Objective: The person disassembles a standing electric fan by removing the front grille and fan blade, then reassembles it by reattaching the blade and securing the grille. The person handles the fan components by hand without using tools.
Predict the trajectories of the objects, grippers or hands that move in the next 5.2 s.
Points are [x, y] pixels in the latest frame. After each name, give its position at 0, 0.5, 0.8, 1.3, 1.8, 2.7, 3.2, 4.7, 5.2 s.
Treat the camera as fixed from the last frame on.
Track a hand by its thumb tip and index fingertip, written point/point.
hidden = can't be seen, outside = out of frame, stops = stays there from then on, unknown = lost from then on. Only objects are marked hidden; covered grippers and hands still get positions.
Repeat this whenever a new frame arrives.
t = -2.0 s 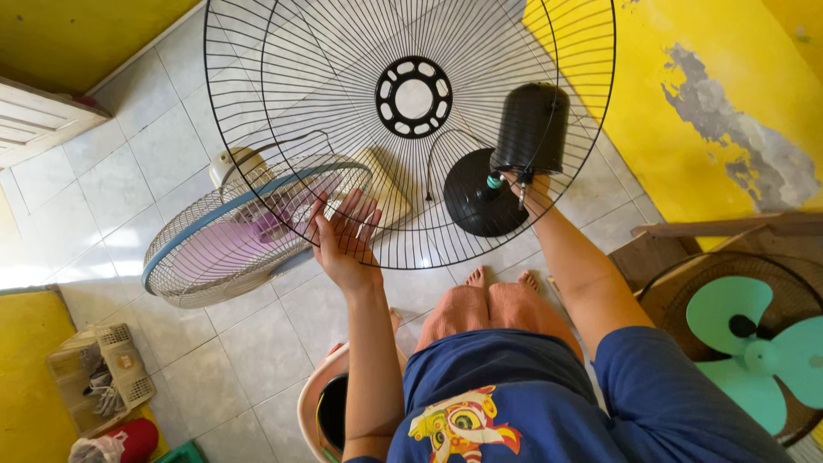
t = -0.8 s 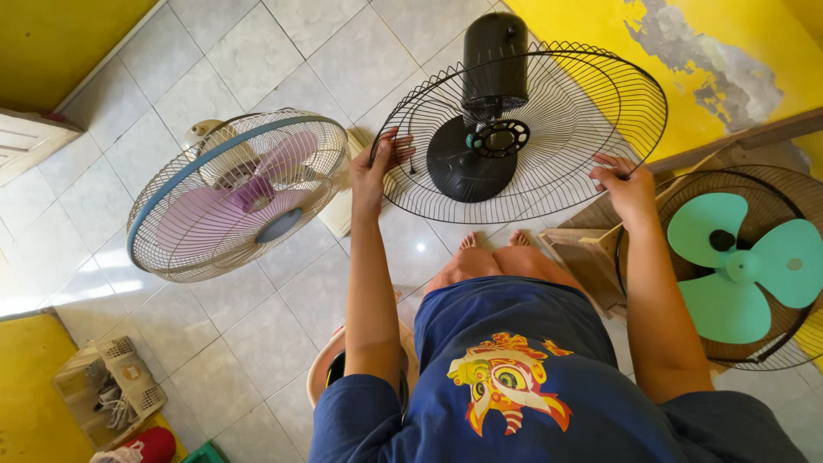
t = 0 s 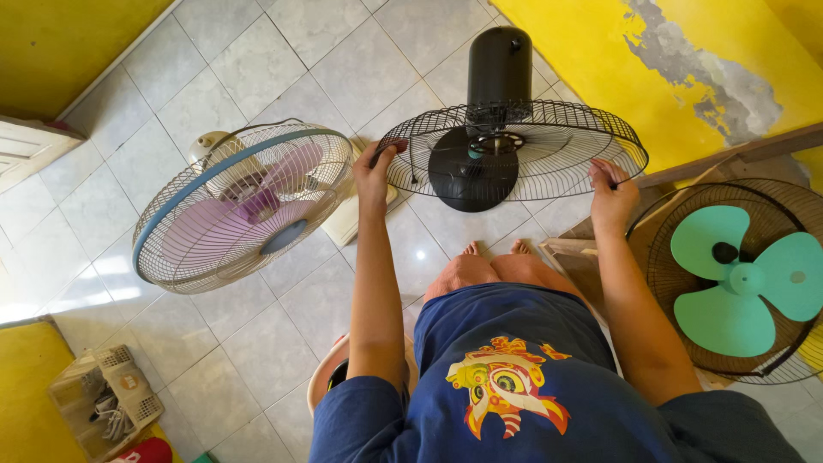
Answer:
black wire rear fan grille: [504, 149] [511, 130] [507, 132] [513, 136] [518, 137] [526, 148] [529, 143] [509, 141] [509, 143]
black standing fan motor and stand: [495, 95] [495, 95] [495, 95] [495, 95] [495, 95] [501, 114] [486, 110] [478, 111] [478, 111]
left hand: [392, 147]/[398, 141] [397, 139]/[400, 131] [391, 147]/[393, 135] [405, 162]/[395, 133] [437, 105]/[436, 86] [478, 149]/[474, 106] [472, 148]/[469, 116] [413, 160]/[427, 136] [430, 148]/[434, 137]
right hand: [593, 169]/[594, 161] [546, 203]/[559, 201] [499, 146]/[513, 132] [497, 130]/[518, 127] [496, 134]/[516, 132] [502, 148]/[511, 145] [501, 145]/[508, 140] [485, 149]/[502, 141] [484, 150]/[498, 136]

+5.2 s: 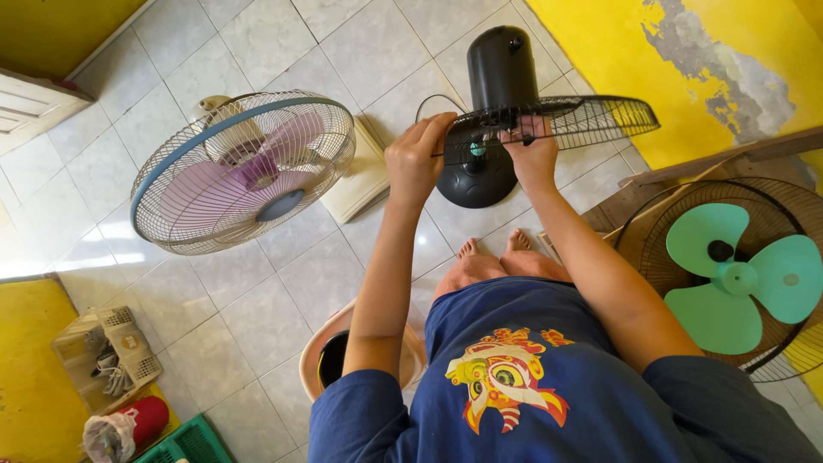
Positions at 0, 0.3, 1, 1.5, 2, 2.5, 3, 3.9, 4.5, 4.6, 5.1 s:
left hand: [445, 125]/[451, 111] [440, 134]/[455, 110] [454, 130]/[468, 99] [458, 127]/[472, 85] [451, 133]/[467, 93] [452, 131]/[467, 90] [445, 137]/[464, 100] [451, 132]/[458, 99] [509, 124]/[516, 136] [512, 126]/[515, 136] [517, 157]/[518, 135]
right hand: [499, 134]/[515, 119] [500, 147]/[516, 122] [519, 143]/[518, 129] [520, 134]/[519, 121] [518, 135]/[515, 129] [525, 122]/[520, 113] [521, 129]/[518, 126] [508, 117]/[525, 108] [516, 128]/[528, 123] [516, 130]/[528, 122] [520, 147]/[532, 134]

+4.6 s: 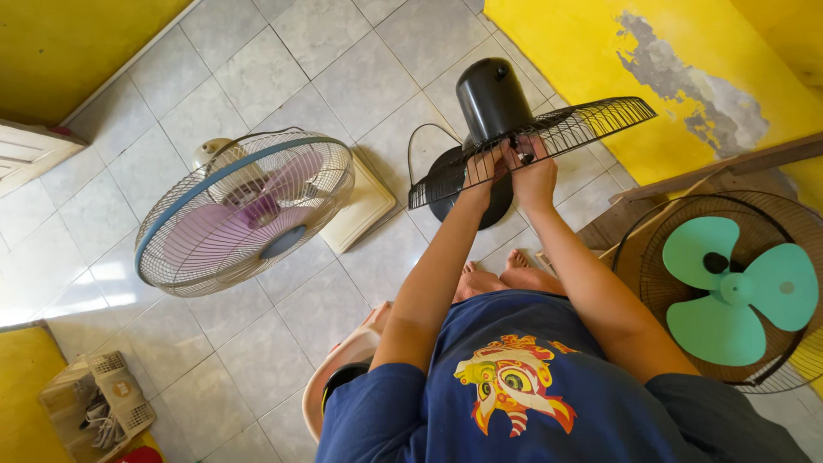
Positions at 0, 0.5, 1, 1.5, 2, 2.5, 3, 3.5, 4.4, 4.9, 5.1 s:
black wire rear fan grille: [525, 145] [522, 155] [520, 151] [521, 156] [516, 157] [520, 166] [522, 142] [521, 142] [508, 148] stops
black plastic grille lock nut: [523, 153] [528, 161] [526, 193] [514, 161] [512, 163] [512, 159] [509, 151] [510, 155] [510, 170] [508, 153] [508, 146]
left hand: [502, 143]/[505, 153] [509, 172]/[509, 151] [497, 147]/[500, 147] [498, 148]/[504, 149] [483, 156]/[496, 159] [500, 255]/[510, 243] [440, 164]/[447, 147] [433, 157]/[438, 144] [427, 167]/[438, 140] stops
right hand: [507, 146]/[518, 139] [511, 162]/[522, 150] [520, 185]/[518, 181] [493, 166]/[520, 151] [494, 165]/[513, 146] [494, 164]/[513, 148] [491, 158]/[514, 144] [493, 162]/[515, 147] [505, 176]/[519, 157] [493, 157]/[515, 143] [492, 148]/[515, 136]

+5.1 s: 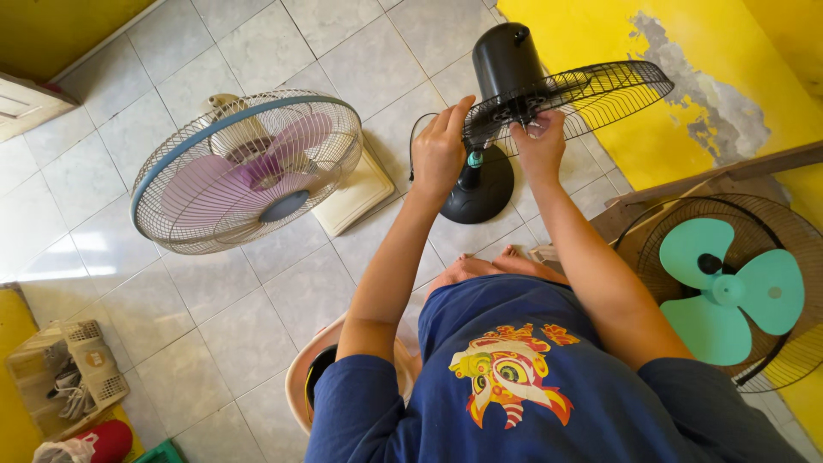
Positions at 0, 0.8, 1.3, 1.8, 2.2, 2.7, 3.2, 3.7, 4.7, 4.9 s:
black wire rear fan grille: [538, 108] [548, 95] stops
left hand: [453, 127]/[470, 95] [452, 120]/[470, 90] [451, 123]/[470, 90] [451, 120]/[470, 90] [452, 118]/[469, 90] [455, 115]/[469, 92] [457, 112]/[469, 93] stops
right hand: [513, 122]/[538, 111] [513, 120]/[537, 106] [509, 126]/[530, 106] [512, 125]/[540, 115] [517, 132]/[534, 120] [518, 137]/[533, 126] [515, 126]/[534, 120] [509, 131]/[534, 120] [509, 137]/[537, 117] [514, 128]/[537, 121]

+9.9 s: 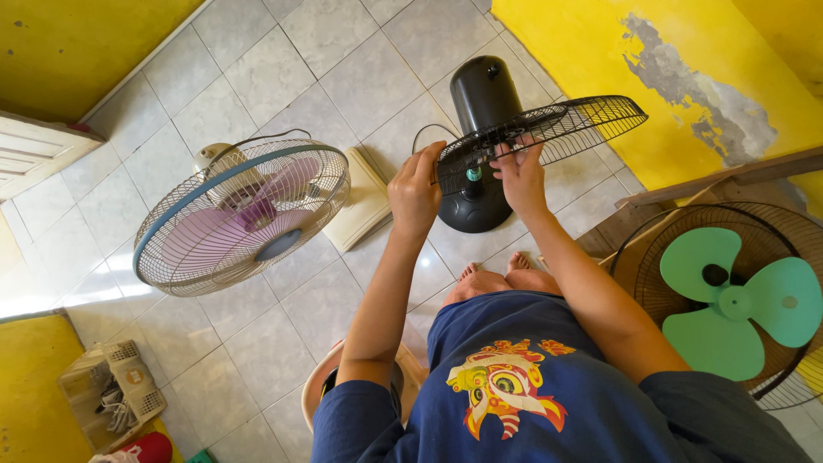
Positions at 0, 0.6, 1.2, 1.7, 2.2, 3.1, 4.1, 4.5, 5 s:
black wire rear fan grille: [519, 136] [520, 136] [518, 137] [515, 143] [514, 148] [512, 151] [516, 165] [507, 167] [508, 165]
black plastic grille lock nut: [508, 143] [509, 142] [508, 141] [507, 140] [505, 138] [509, 145] [502, 164] stops
black standing fan motor and stand: [485, 113] [485, 113] [485, 113] [485, 113] [485, 113] [485, 113] [485, 113] [483, 132] [481, 131]
left hand: [430, 159]/[440, 142] [430, 160]/[440, 141] [430, 159]/[439, 144] [426, 164]/[436, 147] [425, 168]/[438, 147] [425, 174]/[439, 151] [484, 173]/[488, 172] [481, 166]/[478, 167] [466, 168]/[477, 164]
right hand: [500, 145]/[516, 135] [515, 153]/[518, 143] [522, 164]/[522, 141] [520, 166]/[519, 144] [524, 166]/[519, 142] [506, 141]/[517, 140] [499, 160]/[515, 157] [499, 159]/[501, 160] [486, 166]/[511, 163]

